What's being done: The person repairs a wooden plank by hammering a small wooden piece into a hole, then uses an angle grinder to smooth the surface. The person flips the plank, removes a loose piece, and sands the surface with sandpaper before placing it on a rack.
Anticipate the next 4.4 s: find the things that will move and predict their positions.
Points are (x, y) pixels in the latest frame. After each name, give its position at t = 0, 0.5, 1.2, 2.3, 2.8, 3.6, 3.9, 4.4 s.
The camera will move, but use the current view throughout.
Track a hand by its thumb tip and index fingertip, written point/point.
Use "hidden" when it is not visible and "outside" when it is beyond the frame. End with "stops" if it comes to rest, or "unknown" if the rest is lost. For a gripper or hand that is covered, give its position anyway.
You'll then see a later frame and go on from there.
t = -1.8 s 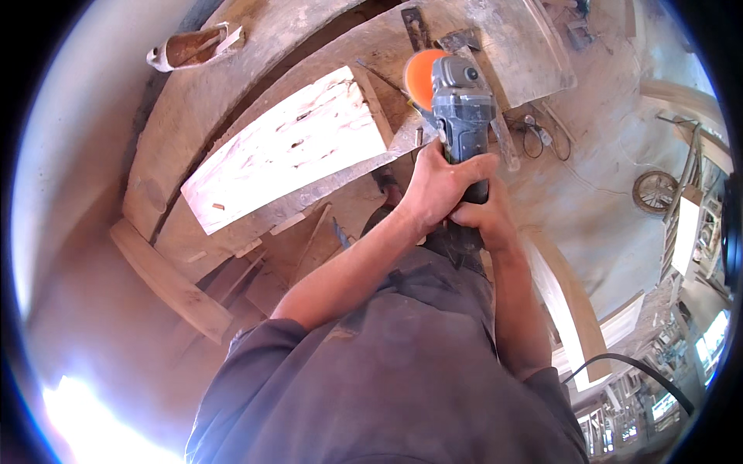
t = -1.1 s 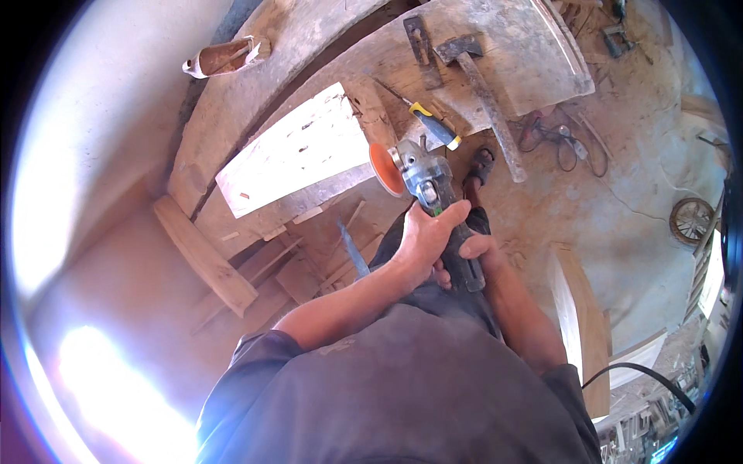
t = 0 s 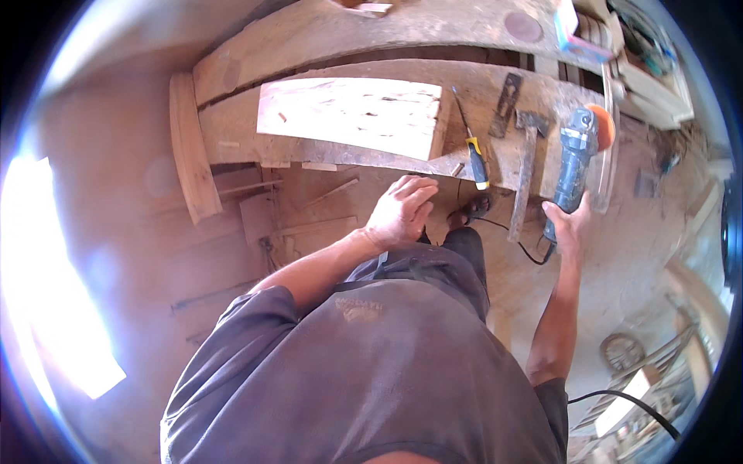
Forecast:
angle grinder with orange disc: (575, 162) (577, 138) (571, 151) stops
thick wooden plank with knot hole: (352, 115) (352, 115) (376, 130) (363, 154) (368, 158) (355, 130) (347, 117) (348, 108)
left hand: (427, 205)/(434, 190) (364, 228)/(361, 207) (277, 88)/(269, 95) (268, 166)/(279, 160) (289, 157)/(302, 154) (271, 128)/(283, 124) (257, 110)/(260, 114) (378, 144)/(364, 131)
right hand: (547, 203)/(568, 188) (572, 183)/(592, 147) (513, 142)/(527, 144) (466, 144)/(465, 135) (466, 141)/(473, 131) (430, 140)/(450, 133) (412, 132)/(434, 127) (412, 137)/(440, 119)

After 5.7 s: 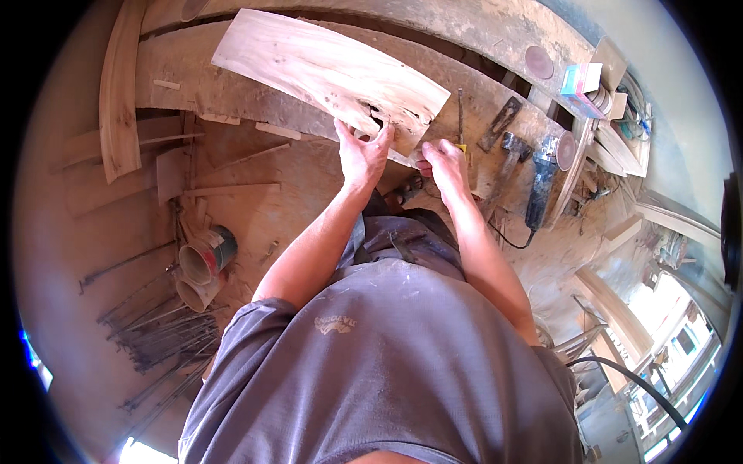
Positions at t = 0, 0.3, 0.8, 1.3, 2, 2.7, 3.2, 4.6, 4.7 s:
left hand: (390, 125)/(353, 111) (392, 125)/(350, 113) (400, 122)/(339, 119) (399, 123)/(338, 120) (377, 128)/(354, 109) (377, 124)/(360, 118) (393, 128)/(377, 120) (240, 55)/(252, 57) (253, 46)/(265, 51)
right hand: (425, 143)/(422, 150) (423, 141)/(418, 149) (426, 138)/(420, 146) (413, 143)/(419, 149) (404, 148)/(415, 153) (405, 141)/(413, 151) (414, 139)/(422, 144) (470, 102)/(464, 115) (469, 105)/(468, 119)

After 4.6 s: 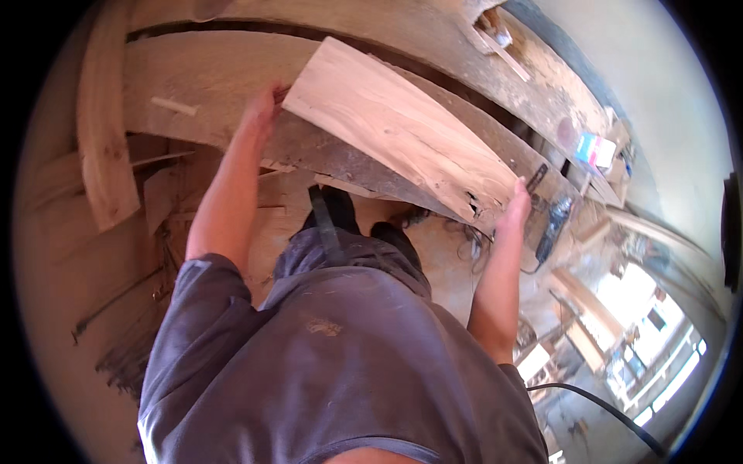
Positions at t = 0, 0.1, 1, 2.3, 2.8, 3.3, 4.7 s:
thick wooden plank with knot hole: (406, 137) (401, 130) (348, 157) (309, 159) (296, 161) (312, 143) (311, 141)
flat metal scraper blade: (535, 179) (535, 179) (535, 179) (535, 179) (535, 179) (539, 181) (278, 106)
left hand: (277, 82)/(288, 85) (293, 73)/(306, 81) (227, 129)/(241, 124) (227, 75)/(216, 69) (201, 75)/(186, 72) (205, 81)/(201, 81) (211, 82)/(214, 76)
right hand: (520, 174)/(506, 177) (519, 176)/(509, 180) (460, 220)/(464, 208) (431, 233)/(430, 229) (504, 197)/(508, 204) (537, 179)/(538, 181) (322, 103)/(295, 101)

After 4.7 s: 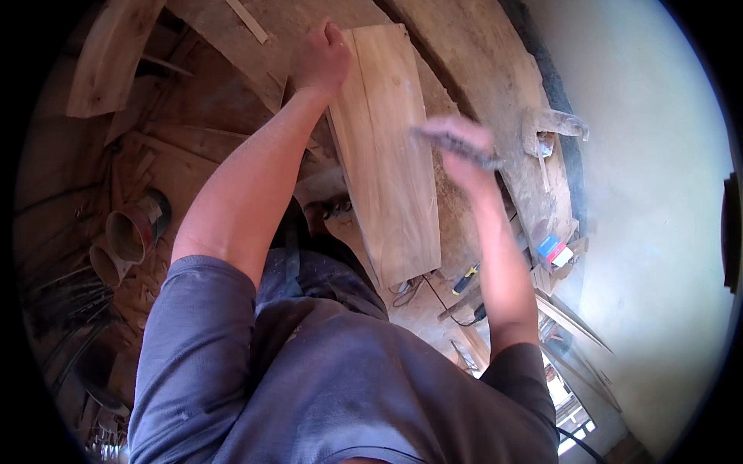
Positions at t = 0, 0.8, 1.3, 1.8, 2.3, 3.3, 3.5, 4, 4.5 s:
flat metal scraper blade: (456, 146) (460, 214) (469, 289) (435, 104) (445, 332) (476, 325) (466, 322) (481, 213) (467, 178)
left hand: (333, 28)/(332, 22) (325, 22)/(314, 24) (324, 19)/(325, 16) (330, 28)/(331, 23) (386, 50)/(378, 15) (441, 285)/(446, 246) (373, 206)/(370, 200) (238, 148)/(221, 130) (321, 38)/(310, 35)
right hand: (442, 145)/(426, 128) (432, 186)/(432, 179) (448, 266)/(442, 263) (419, 100)/(408, 87) (426, 317)/(428, 311) (454, 289)/(452, 272) (441, 284)/(442, 267) (452, 177)/(452, 167) (432, 190)/(428, 177)

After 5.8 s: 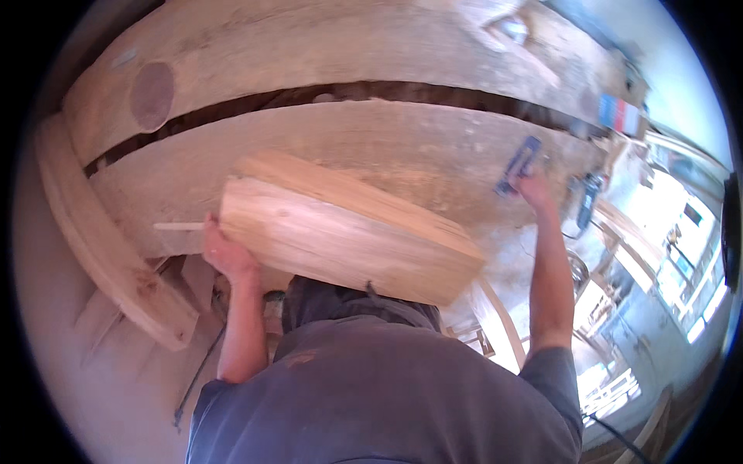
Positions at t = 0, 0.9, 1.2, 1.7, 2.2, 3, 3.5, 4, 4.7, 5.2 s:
thick wooden plank with knot hole: (348, 232) (365, 190) (372, 190) (320, 209) (136, 212) (125, 208) hidden hidden hidden hidden
left hand: (215, 222)/(215, 211) (221, 183)/(227, 178) (228, 184)/(239, 179) (193, 194)/(191, 188) (101, 177)/(86, 171) (216, 227)/(216, 222) (367, 247)/(364, 236) (427, 212)/(426, 208) (543, 278)/(545, 266) (534, 239)/(533, 223)
right hand: (509, 178)/(509, 177) (473, 217)/(454, 210) (473, 218)/(457, 207) (418, 236)/(407, 220) (223, 287)/(221, 268) (388, 328)/(390, 319) (383, 331)/(379, 329) (394, 332)/(391, 332) (430, 322)/(422, 320) (476, 324)/(469, 322)

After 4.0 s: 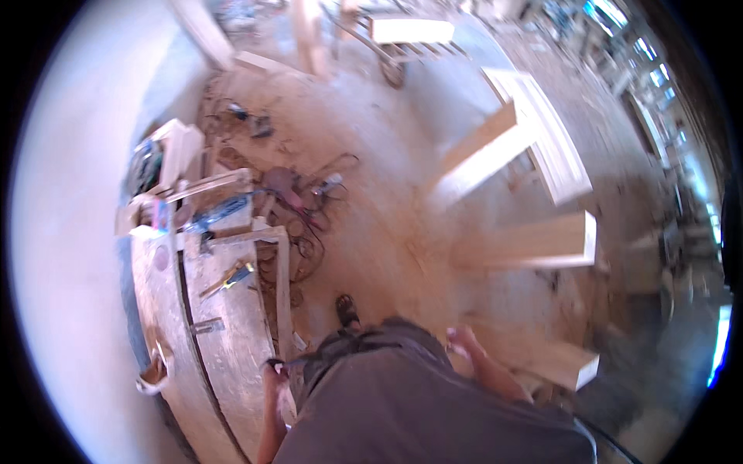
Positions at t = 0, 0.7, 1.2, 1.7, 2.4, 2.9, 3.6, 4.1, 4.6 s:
long square wooden beam: (309, 37) (309, 37) (309, 37) (309, 37) (309, 37) (309, 37) (345, 33) (359, 29) (363, 33)
left hand: (281, 364)/(281, 362) (302, 217)/(295, 211) (298, 207)/(289, 208) (288, 63)/(282, 63) outside outside (244, 37)/(243, 41) (281, 14)/(284, 17) (227, 56)/(228, 59)
right hand: (448, 334)/(449, 336) (441, 284)/(442, 290) (451, 203)/(452, 211) (419, 132)/(421, 139) (371, 49)/(371, 53) outside outside outside outside

